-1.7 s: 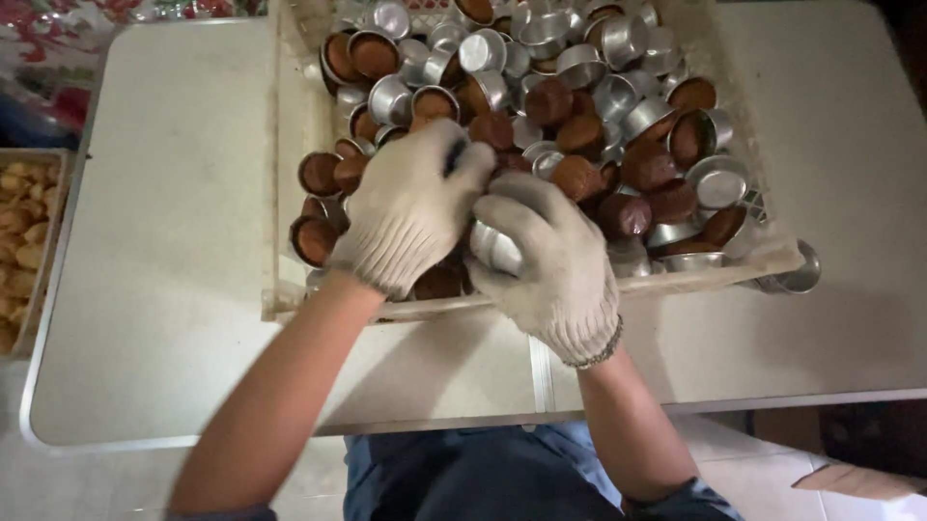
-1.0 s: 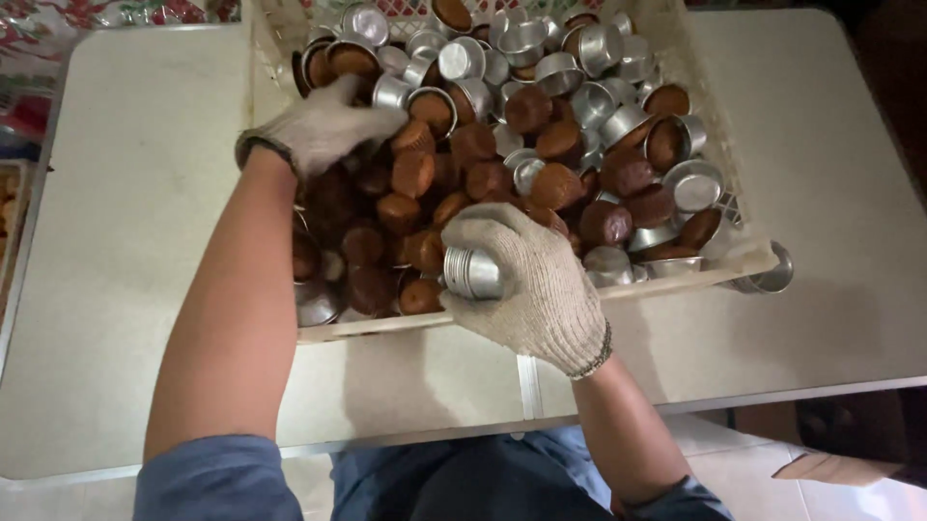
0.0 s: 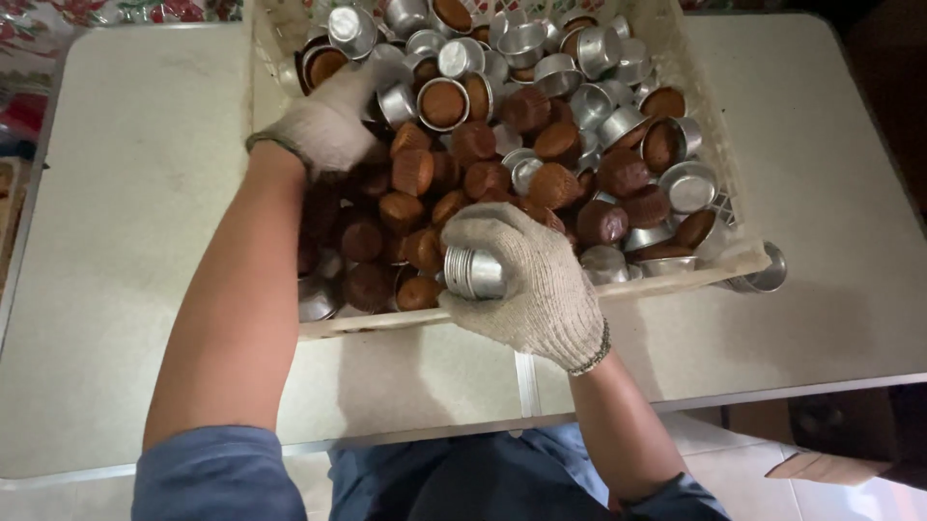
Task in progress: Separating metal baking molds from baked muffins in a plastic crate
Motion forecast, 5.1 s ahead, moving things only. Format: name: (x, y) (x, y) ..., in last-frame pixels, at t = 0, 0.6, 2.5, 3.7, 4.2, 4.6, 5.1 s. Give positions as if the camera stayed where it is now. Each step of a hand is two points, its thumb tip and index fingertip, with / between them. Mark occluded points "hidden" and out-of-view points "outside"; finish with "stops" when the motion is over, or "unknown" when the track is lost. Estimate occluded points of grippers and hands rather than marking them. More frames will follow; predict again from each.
stack of nested metal molds: (475, 272) (474, 209) (518, 249) (805, 269) (800, 240) (789, 204) (784, 183)
short stack of metal molds: (760, 268) (760, 268) (760, 268) (760, 268) (772, 227) (763, 193) (761, 188)
left hand: (361, 143)/(410, 74) (445, 199)/(439, 161) (363, 231)/(415, 185) (352, 214)/(326, 191) (358, 235)/(312, 226) (362, 245)/(361, 206) (366, 251)/(396, 179)
right hand: (447, 292)/(449, 234) (452, 195)/(435, 174) (452, 238)/(492, 203) (790, 257)/(768, 253) (813, 230)/(795, 238) (794, 200)/(783, 207) (792, 176)/(787, 189)

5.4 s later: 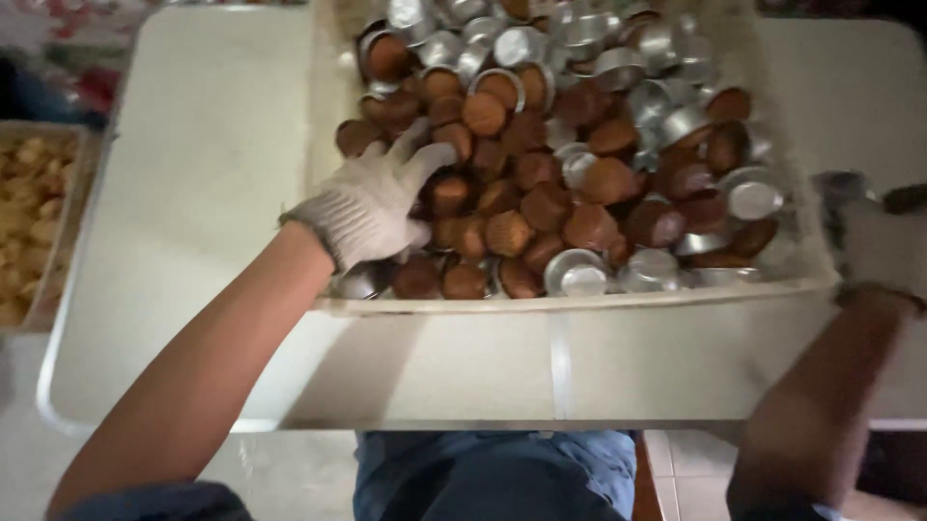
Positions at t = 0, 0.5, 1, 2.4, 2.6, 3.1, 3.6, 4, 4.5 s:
stack of nested metal molds: hidden hidden hidden hidden (442, 217) (619, 193) (645, 183) (639, 181) (538, 215)
left hand: (421, 241)/(451, 157) (402, 218)/(414, 163) (389, 242)/(377, 220) (350, 142)/(379, 111) (413, 196)/(370, 206) (363, 239)/(394, 211) (432, 220)/(391, 203) (421, 220)/(404, 237) (509, 214)/(492, 188)
right hand: (834, 176)/(883, 204) (859, 289)/(858, 193) (480, 134)/(438, 115) (439, 252)/(435, 222) (466, 248)/(463, 216) (581, 196)/(584, 162) (628, 160)/(644, 139) (618, 170)/(626, 154) (528, 226)/(529, 165)

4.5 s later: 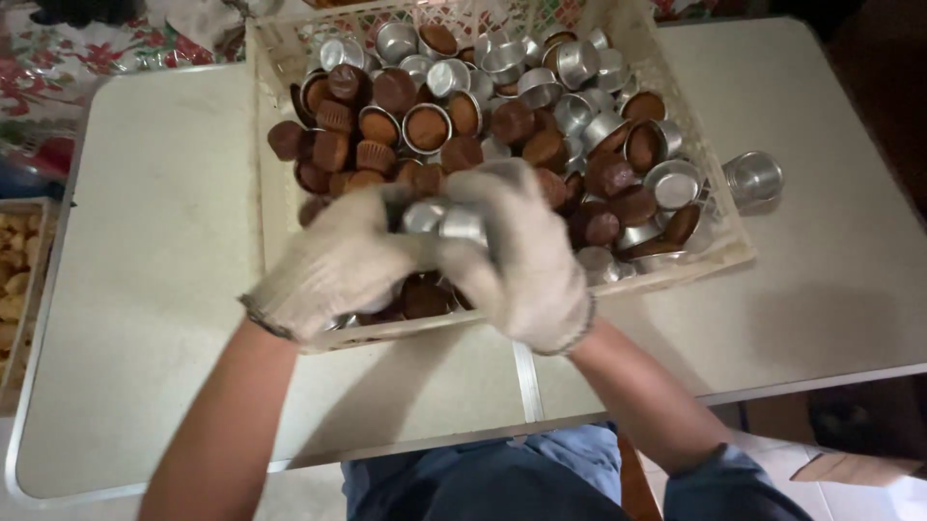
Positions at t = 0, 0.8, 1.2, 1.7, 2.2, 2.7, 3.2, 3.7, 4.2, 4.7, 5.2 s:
stack of nested metal molds: (463, 229) (413, 236) (415, 248) (379, 282) (464, 224) stops
empty metal mold: hidden (318, 225) (400, 248) hidden hidden hidden hidden hidden hidden hidden hidden
left hand: (444, 231)/(431, 209) (351, 233)/(330, 202) (396, 304)/(401, 204) (310, 239)/(292, 211) (342, 244)/(335, 256) (339, 204)/(320, 215) (324, 197)/(314, 190) (371, 242)/(354, 208) (412, 295)/(386, 266) (407, 303)/(386, 271) (425, 312)/(407, 270)
right hand: (454, 240)/(449, 185) (393, 249)/(401, 195) (376, 291)/(384, 202) (364, 311)/(343, 241) (425, 251)/(448, 176) (422, 256)/(452, 176) (421, 256)/(446, 181) stops

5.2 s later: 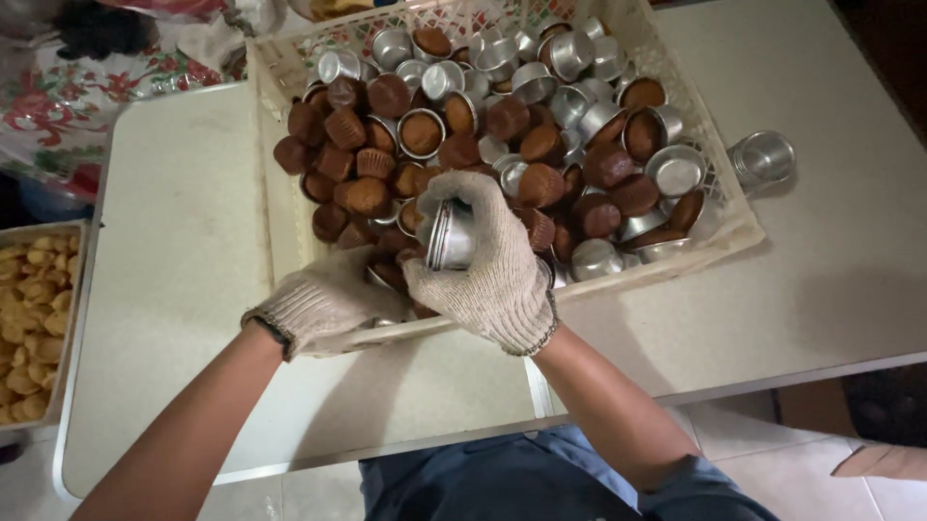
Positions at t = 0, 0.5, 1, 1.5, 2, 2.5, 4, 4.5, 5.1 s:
stack of nested metal molds: (450, 236) (451, 240) (400, 293) (418, 258) (436, 239) (432, 238) (392, 277) (385, 263) (434, 253)
metal mold with muffin: (385, 279) (375, 275) (318, 237) (326, 244) (344, 278) (369, 274) hidden hidden hidden
left hand: (426, 318)/(409, 276) (396, 300)/(383, 298) (485, 285)/(463, 273) (408, 223)/(407, 228) (381, 251)/(372, 252) (364, 271)/(390, 251) (366, 245)/(368, 197) (394, 240)/(387, 211) (255, 267)/(296, 228)
right hand: (411, 259)/(433, 186) (413, 263)/(428, 189) (380, 328)/(370, 261) (388, 287)/(397, 209) (400, 266)/(406, 191) (399, 263)/(441, 211) (374, 294)/(358, 223) (393, 338)/(383, 233) (380, 281)/(395, 225)

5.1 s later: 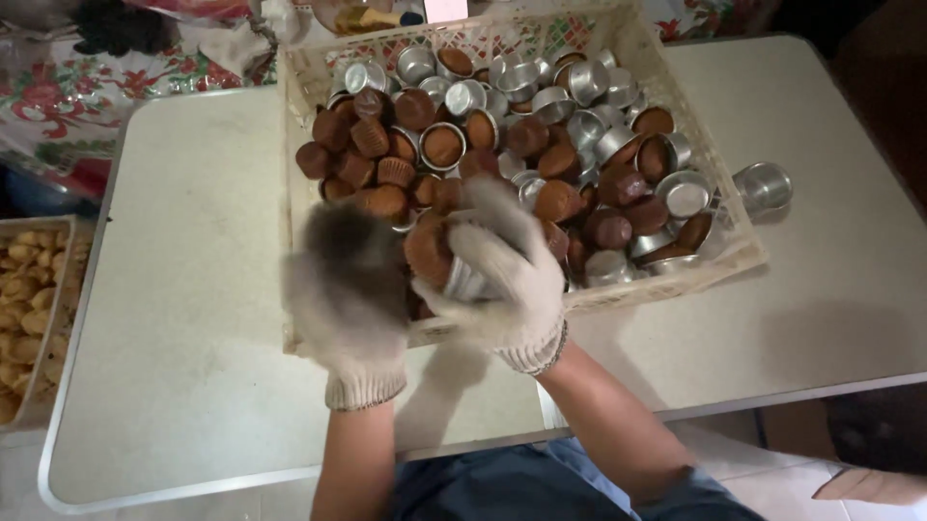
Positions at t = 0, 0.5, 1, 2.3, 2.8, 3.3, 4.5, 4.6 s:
stack of nested metal molds: (466, 260) (501, 223) (484, 234) (437, 272) (432, 255) (431, 255) (461, 293) (437, 256)
metal mold with muffin: hidden hidden hidden (320, 264) (382, 280) hidden hidden hidden
left hand: (301, 261)/(341, 226) (422, 278)/(394, 305) (424, 289)/(405, 295) (340, 227)/(341, 223) (299, 223)/(369, 213) (414, 254)/(417, 224) (365, 230)/(360, 219) (366, 234)/(360, 232)
right hand: (409, 285)/(433, 230) (451, 233)/(506, 177) (444, 262)/(484, 200) (408, 286)/(419, 231) (396, 279)/(393, 233) (409, 302)/(398, 230) (401, 290)/(439, 229) (408, 273)/(430, 212)

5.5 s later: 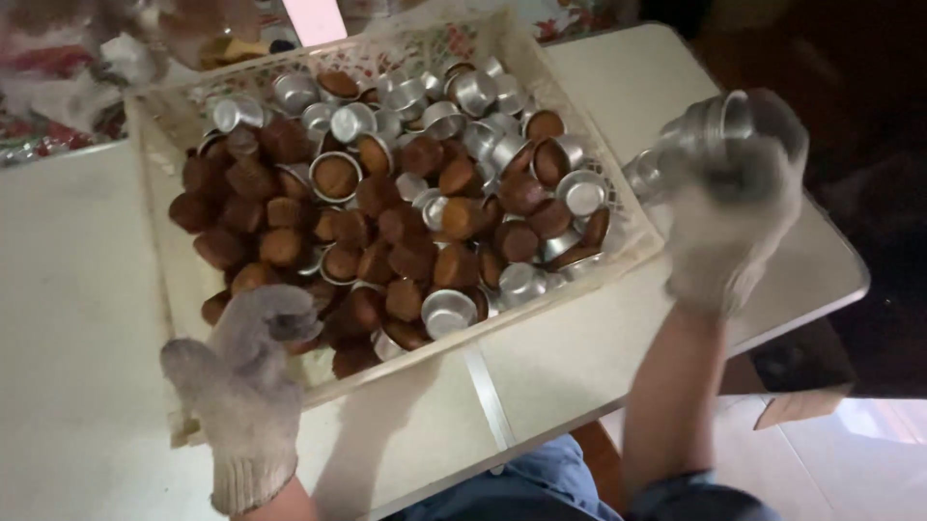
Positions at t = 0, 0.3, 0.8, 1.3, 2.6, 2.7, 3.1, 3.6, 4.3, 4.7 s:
stack of nested metal molds: (710, 127) (672, 157) (656, 168) stops
small stack of metal molds: hidden hidden (443, 315) (443, 315) (411, 300) (397, 298) (442, 251) (433, 286) (391, 195) hidden
empty metal mold: hidden hidden hidden hidden (330, 312) (378, 305) hidden hidden hidden hidden
left hand: (217, 339)/(271, 313) (200, 332)/(310, 300) (366, 313)/(365, 315) (372, 348)/(398, 337) (357, 317)/(317, 241) (403, 315)/(367, 244) (412, 302)/(405, 255) (331, 319)/(322, 303) (286, 232)/(279, 228) (366, 298)/(360, 272)
right hand: (666, 156)/(668, 152) (641, 188)/(653, 165) (446, 279)/(416, 245) (402, 282)/(384, 249) (411, 328)/(400, 273) (405, 322)/(378, 284) (438, 275)/(422, 245) (440, 304)/(412, 281) (361, 242)/(356, 180) (389, 296)/(404, 267)

